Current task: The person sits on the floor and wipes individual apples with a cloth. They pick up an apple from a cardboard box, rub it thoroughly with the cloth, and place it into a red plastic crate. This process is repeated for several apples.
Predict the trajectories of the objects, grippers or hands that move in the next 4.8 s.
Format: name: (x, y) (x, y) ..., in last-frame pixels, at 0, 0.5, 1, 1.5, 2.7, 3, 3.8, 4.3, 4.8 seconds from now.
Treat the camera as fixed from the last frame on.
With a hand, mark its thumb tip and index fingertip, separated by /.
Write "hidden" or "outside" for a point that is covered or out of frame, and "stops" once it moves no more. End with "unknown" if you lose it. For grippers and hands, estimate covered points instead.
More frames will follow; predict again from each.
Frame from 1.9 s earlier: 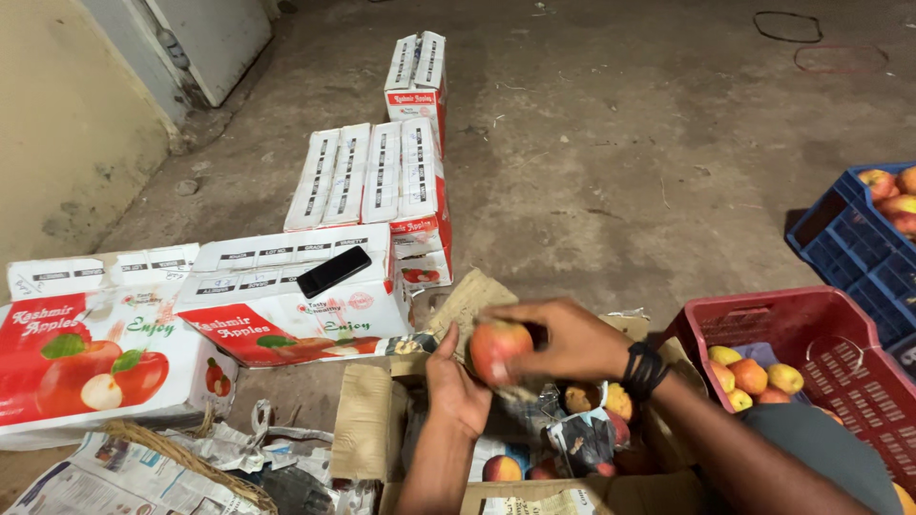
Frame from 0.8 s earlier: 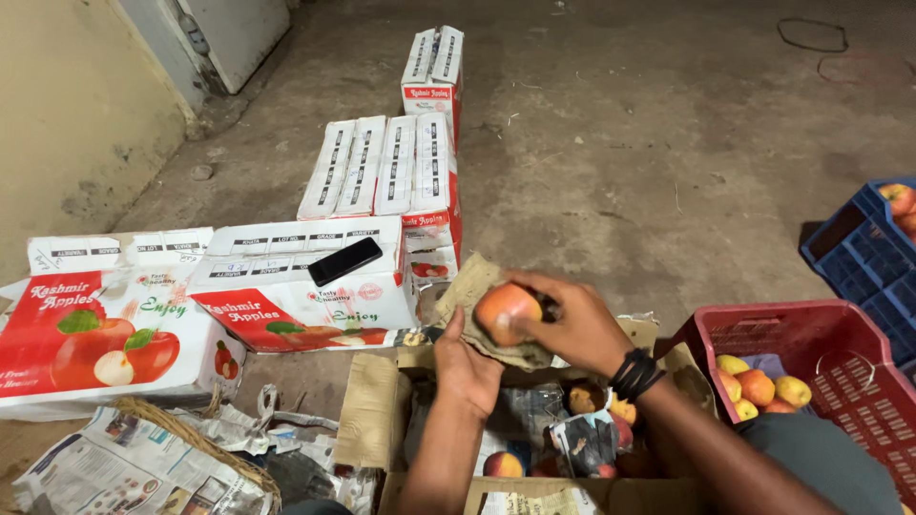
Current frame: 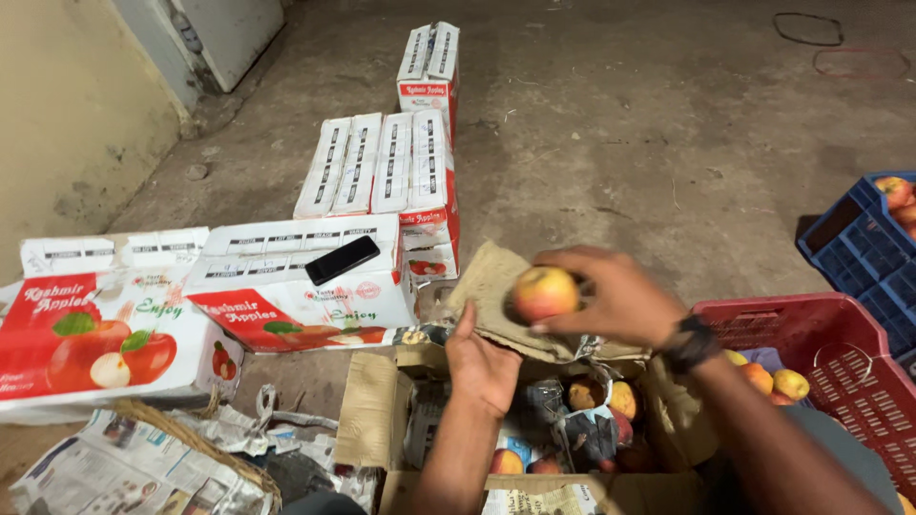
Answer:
tan burlap cloth: (504, 300) (486, 305) (472, 300) (464, 297) (467, 299) (464, 296) (456, 318) (451, 329) (427, 323)
red-yellow apple: (545, 295) (661, 355) (750, 401) (821, 437) stops
brownish bruised apple: (584, 393) (584, 393) (584, 393) (584, 393) (566, 390) (581, 362) (385, 394) hidden hidden
crumpled newspaper scrap: (587, 433) (587, 433) (587, 433) (587, 433) (570, 437) (575, 413) (449, 485) (333, 492) hidden
left hand: (465, 298)/(491, 278) (433, 301)/(455, 280) (443, 294)/(452, 278) (447, 297)/(448, 285) (447, 295)/(449, 287) (444, 294)/(445, 283) (441, 327)/(440, 319) (429, 332)/(433, 324) (407, 320)/(415, 306)

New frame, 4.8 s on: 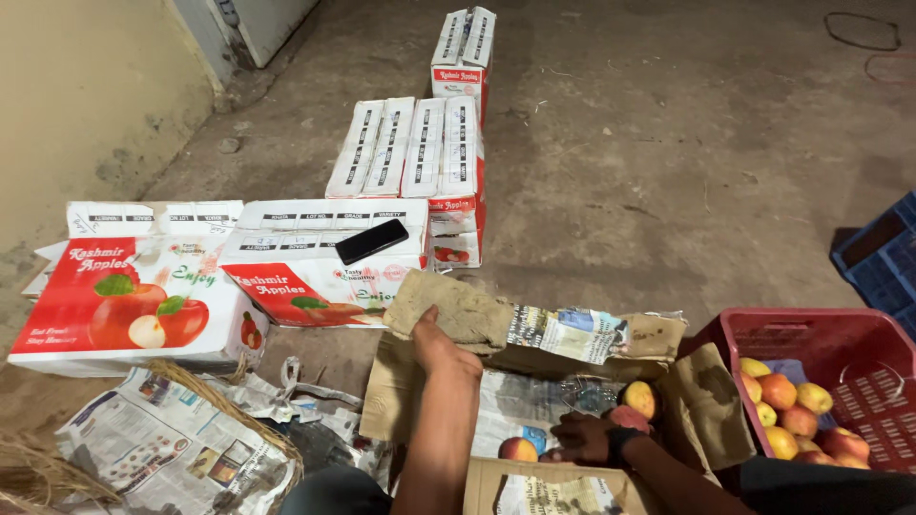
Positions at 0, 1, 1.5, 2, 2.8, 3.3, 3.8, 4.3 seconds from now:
tan burlap cloth: (451, 310) (484, 257) (511, 267) (509, 269) (517, 281) (514, 277) (508, 275) (523, 295)
yellow-orange blushed apple: (555, 455) (512, 280) (537, 272) (540, 275) (532, 280) (534, 276) (537, 308) (543, 289)
left hand: (432, 306)/(439, 292) (470, 272)/(494, 257) (487, 273)/(516, 255) (481, 278)/(506, 254) (478, 283)/(511, 261) (477, 277)/(509, 252) (484, 286)/(520, 267) (486, 291)/(517, 267)
right hand: (555, 458)/(547, 433) (525, 317)/(522, 251) (551, 302)/(552, 246) (546, 298)/(553, 248) (550, 269)/(540, 240) (549, 283)/(531, 249) (534, 297)/(521, 257) (535, 298)/(531, 253)

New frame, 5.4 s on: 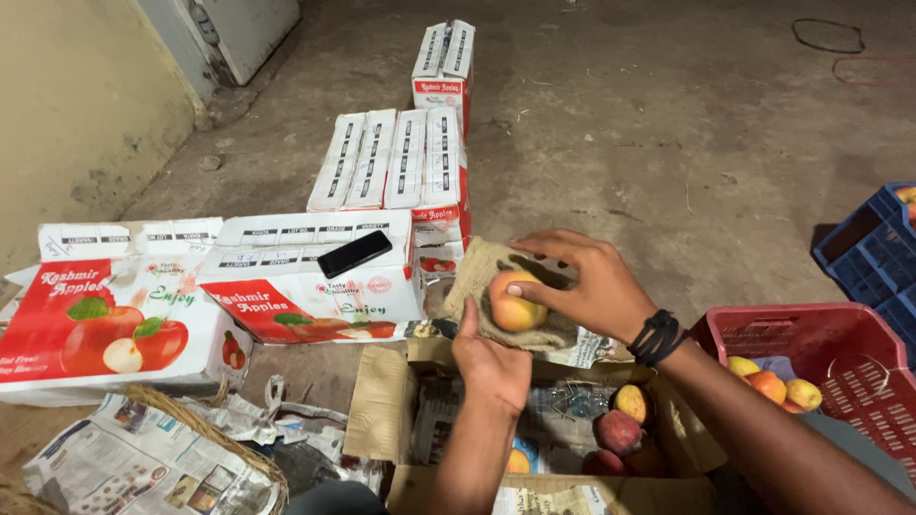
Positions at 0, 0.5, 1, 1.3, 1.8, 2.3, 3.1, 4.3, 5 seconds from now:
tan burlap cloth: (504, 296) (487, 277) (514, 273) (506, 276) (529, 296) (519, 294) (514, 293) (503, 301) (491, 298)
yellow-orange blushed apple: (517, 300) (521, 287) (532, 284) (537, 271) (552, 243) (546, 264) (539, 281) (525, 302) (524, 312)
left hand: (467, 297)/(497, 278) (468, 283)/(496, 267) (474, 274)/(515, 258) (470, 280)/(502, 257) (482, 285)/(520, 263) (486, 288)/(505, 274) (495, 288)/(519, 280) (476, 299)/(501, 287) (476, 303)/(498, 290)
right hand: (517, 305)/(514, 251) (517, 321)/(505, 257) (538, 265)/(537, 241) (534, 299)/(527, 241) (538, 266)/(558, 216) (532, 299)/(534, 232) (531, 311)/(527, 255) (525, 315)/(523, 269) (525, 343)/(513, 276)

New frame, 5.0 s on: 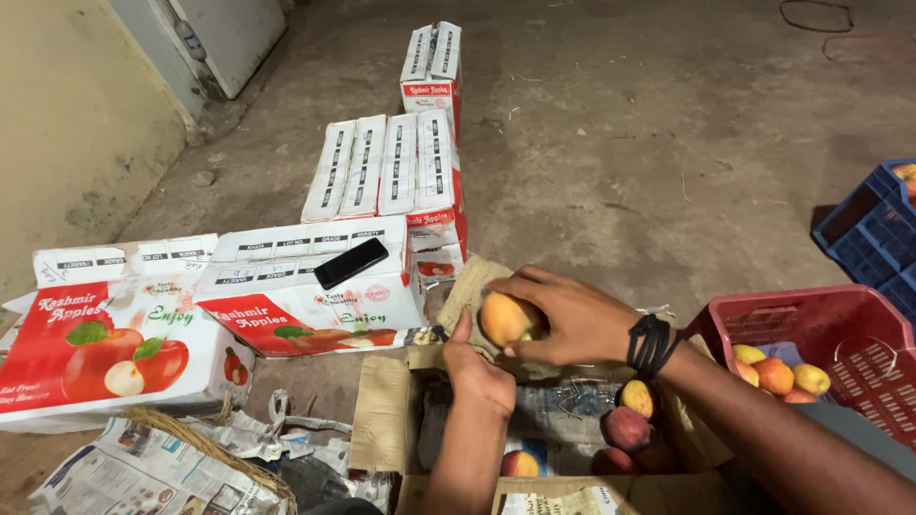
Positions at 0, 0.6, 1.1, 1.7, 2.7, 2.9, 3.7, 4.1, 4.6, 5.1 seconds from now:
tan burlap cloth: (479, 303) (491, 324) (485, 308) (483, 311) (474, 324) (468, 311) (478, 312) (481, 314) (493, 312) (458, 301)
yellow-orange blushed apple: (510, 318) (509, 298) (510, 313) (504, 298) (493, 317) (494, 325) (504, 314) (509, 309) (530, 302) (879, 411)
left hand: (464, 309)/(486, 294) (470, 312)/(494, 292) (469, 304)/(493, 291) (461, 305)/(478, 295) (451, 315)/(470, 301) (451, 316)/(474, 304) (462, 317)/(487, 302) (458, 315)/(482, 302) (463, 308)/(479, 291) (453, 299)/(437, 281)
right hand: (512, 348)/(498, 281) (508, 327)/(506, 267) (520, 339)/(509, 273) (509, 334)/(497, 261) (510, 347)/(481, 284) (506, 352)/(480, 284) (505, 341)/(505, 276) (516, 342)/(490, 275) (535, 328)/(509, 285) (839, 342)/(859, 318)

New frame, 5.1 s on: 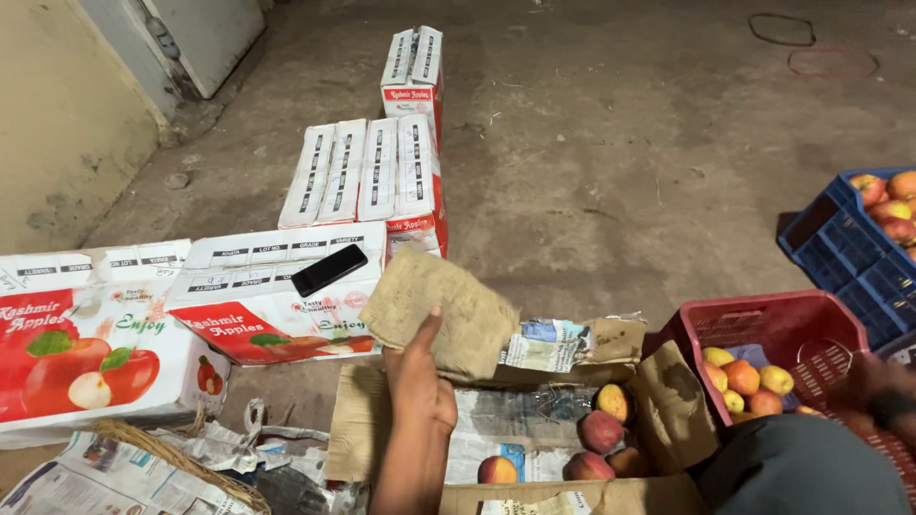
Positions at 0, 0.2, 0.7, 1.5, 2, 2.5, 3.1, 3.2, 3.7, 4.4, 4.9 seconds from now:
tan burlap cloth: (439, 313) (446, 319) (413, 318) (422, 294) (462, 296) (488, 303) (475, 303) (475, 304) (469, 324) (465, 309) (464, 304)
round red and yellow apple: (497, 472) (497, 472) (485, 479) (501, 334) (394, 365) (423, 330) (443, 313) (445, 316) (442, 334) (438, 353) (452, 340)
left hand: (433, 312)/(418, 293) (446, 320)/(420, 299) (407, 320)/(384, 309) (394, 302)/(400, 282) (436, 306)/(465, 285) (448, 306)/(477, 282) (447, 310)/(473, 288) (446, 308)/(469, 290) (437, 320)/(465, 301) (441, 331)/(463, 314) (435, 325)/(463, 311)
right hand: (810, 341)/(828, 317) (810, 329)/(819, 311) (523, 483)/(468, 460) (554, 343)/(549, 293) (489, 333)/(491, 270) (510, 315)/(502, 254) (492, 325)/(503, 259) (489, 331)/(499, 264) (478, 350)/(482, 286) (485, 357)/(470, 300) (481, 341)/(483, 299)

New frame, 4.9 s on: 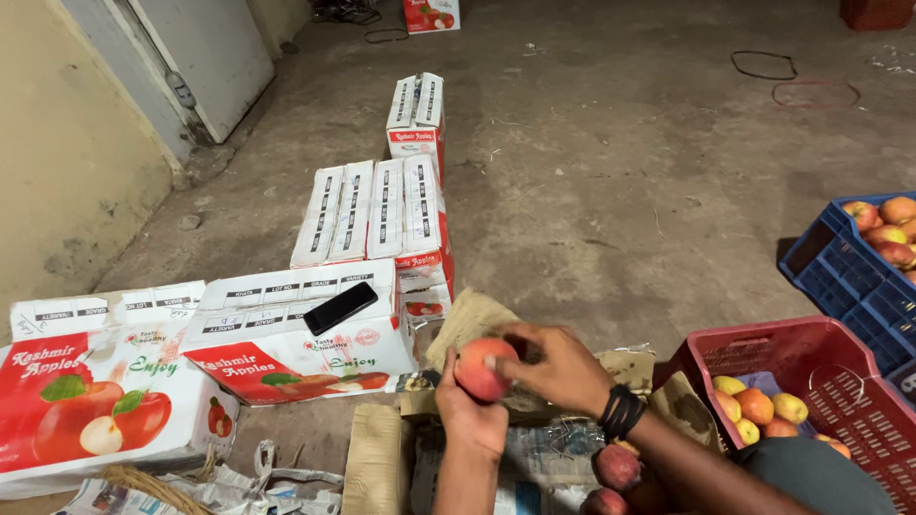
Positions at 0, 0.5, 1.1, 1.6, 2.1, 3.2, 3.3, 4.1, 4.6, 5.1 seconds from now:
tan burlap cloth: (475, 332) (488, 357) (478, 350) (499, 354) (494, 339) (501, 368) (499, 364) (491, 358) (493, 344) (488, 342)
round red and yellow apple: (485, 368) (496, 372) (505, 398) (514, 366) (510, 365) (508, 348) (514, 371) (506, 358) (510, 377) (503, 374)
left hand: (447, 352)/(474, 339) (449, 357)/(482, 341) (451, 363)/(489, 357) (469, 345)/(506, 333) (458, 342)/(495, 332) (466, 345)/(500, 336) (467, 343)/(501, 337) (464, 341)/(496, 336) (469, 340)/(505, 338) (461, 342)/(492, 337)
right hand: (495, 368)/(495, 327) (504, 365)/(503, 336) (512, 409)/(498, 362) (519, 391)/(504, 324) (513, 401)/(500, 327) (515, 381)/(503, 320) (517, 398)/(500, 338) (510, 388)/(497, 319) (517, 395)/(502, 338) (515, 404)/(498, 337)

